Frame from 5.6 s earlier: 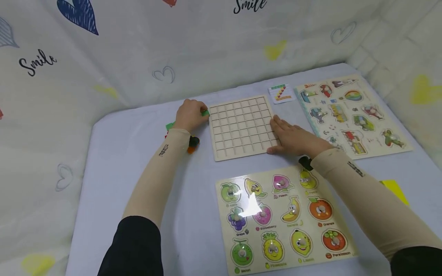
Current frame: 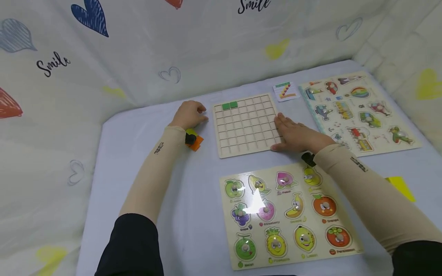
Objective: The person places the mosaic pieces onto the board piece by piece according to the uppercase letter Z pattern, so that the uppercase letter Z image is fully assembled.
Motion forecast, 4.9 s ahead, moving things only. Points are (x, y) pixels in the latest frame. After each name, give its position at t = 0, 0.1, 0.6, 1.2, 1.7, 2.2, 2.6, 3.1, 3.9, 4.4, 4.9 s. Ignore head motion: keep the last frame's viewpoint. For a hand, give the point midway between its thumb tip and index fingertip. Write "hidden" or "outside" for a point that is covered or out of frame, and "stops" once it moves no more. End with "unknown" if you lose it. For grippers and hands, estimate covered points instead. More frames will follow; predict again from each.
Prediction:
green square tile: hidden hidden (193, 121) (196, 120) (210, 112) (235, 105) (242, 103) stops
left hand: (212, 115) (208, 118) (201, 122) (203, 122) (217, 113) (241, 106) (250, 104) (247, 104) (199, 116) (187, 121) (188, 120)

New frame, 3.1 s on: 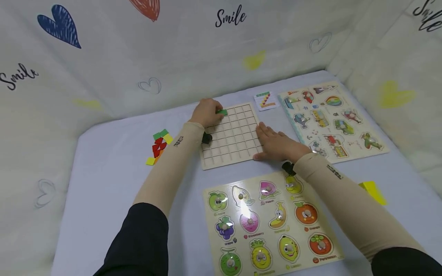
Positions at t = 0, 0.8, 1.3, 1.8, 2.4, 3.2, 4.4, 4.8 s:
green square tile: (164, 133) (162, 131) (160, 130) (164, 129) (193, 119) (233, 111) stops
left hand: (229, 113) (181, 125) (168, 131) (169, 130) (199, 119) (238, 112) (197, 118) (171, 129)

